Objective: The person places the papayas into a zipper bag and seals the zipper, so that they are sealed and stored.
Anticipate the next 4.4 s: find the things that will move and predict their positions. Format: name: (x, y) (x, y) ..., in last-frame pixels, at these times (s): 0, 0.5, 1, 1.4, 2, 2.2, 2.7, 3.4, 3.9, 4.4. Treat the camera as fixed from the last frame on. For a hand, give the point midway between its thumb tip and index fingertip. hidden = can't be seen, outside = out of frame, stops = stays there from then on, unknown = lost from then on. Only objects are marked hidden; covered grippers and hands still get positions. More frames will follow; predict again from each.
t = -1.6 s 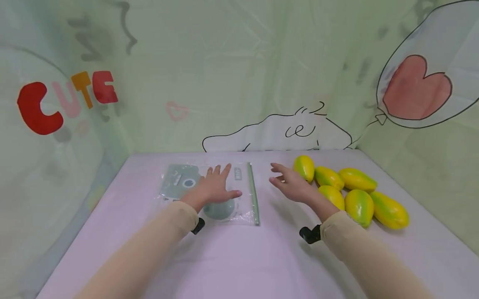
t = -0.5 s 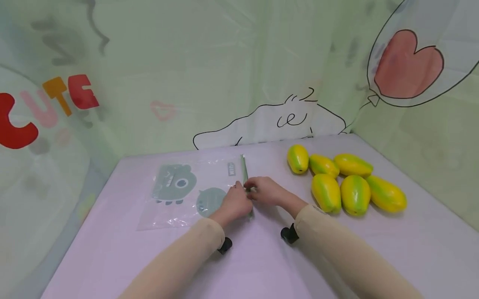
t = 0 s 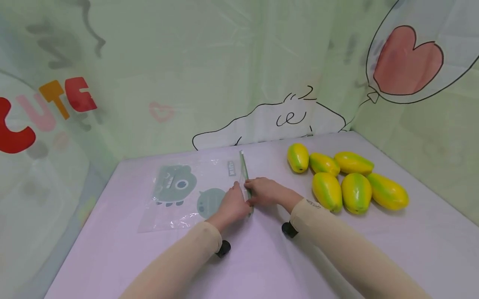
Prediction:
left hand: (252, 193) (249, 196) (251, 210) (250, 217) stops
right hand: (256, 193) (257, 194) (258, 194) (258, 194) (259, 195) (259, 195) (269, 187) (389, 154) (400, 185) (404, 188)

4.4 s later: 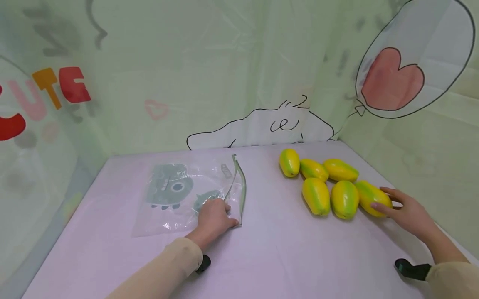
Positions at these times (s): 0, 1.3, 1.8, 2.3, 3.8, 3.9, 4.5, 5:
yellow-green papaya: (373, 199) (363, 178) (295, 175) (258, 182) (223, 178) (222, 178) (208, 177) (204, 177)
right hand: (386, 195) (377, 177) (311, 175) (275, 179) (247, 178) (245, 178) (238, 177) (243, 179)

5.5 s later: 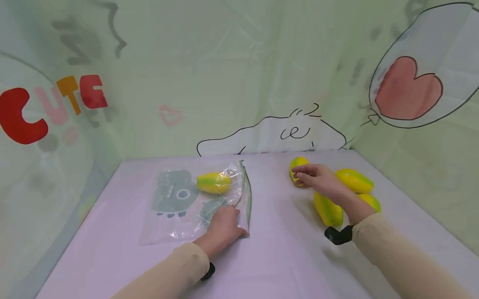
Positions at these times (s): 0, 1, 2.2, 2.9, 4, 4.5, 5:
yellow-green papaya: (368, 205) (364, 215) hidden (283, 188) (238, 189) (226, 188) (220, 185)
left hand: (253, 225) (253, 226) (252, 228) (253, 225) (254, 223) (253, 219) (258, 216)
right hand: (305, 173) (379, 194) unknown

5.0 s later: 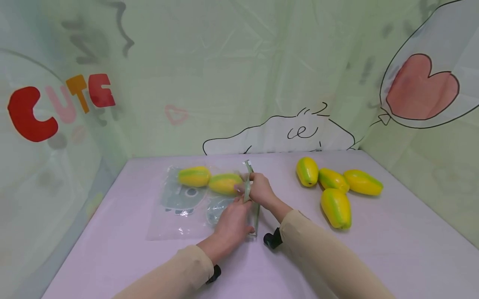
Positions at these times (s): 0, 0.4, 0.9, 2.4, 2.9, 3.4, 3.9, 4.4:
yellow-green papaya: (336, 208) (336, 208) (336, 208) (336, 209) (347, 219) (363, 231) (333, 217) (280, 201)
right hand: (250, 183) (247, 182) (253, 186) (344, 189) (359, 200) (384, 219) (357, 210) (302, 198)

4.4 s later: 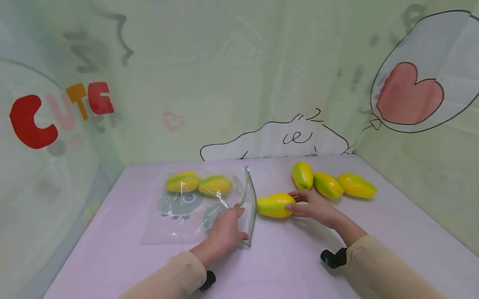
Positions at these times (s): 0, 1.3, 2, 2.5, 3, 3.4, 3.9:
yellow-green papaya: (276, 205) (229, 200) (209, 202) (195, 204) stops
left hand: (257, 223) (259, 217) (258, 214) (258, 211) (256, 214) stops
right hand: (297, 201) (254, 199) unknown

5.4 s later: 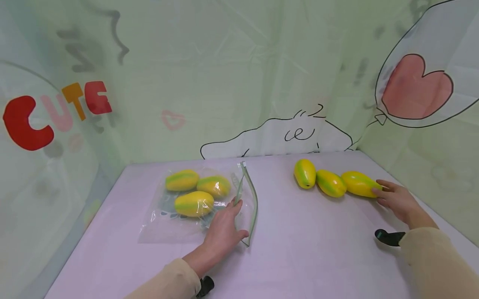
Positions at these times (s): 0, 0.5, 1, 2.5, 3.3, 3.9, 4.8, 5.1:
yellow-green papaya: hidden hidden hidden (274, 199) (243, 213) (217, 220) stops
left hand: (255, 217) (256, 217) (255, 216) (257, 212) (257, 209) stops

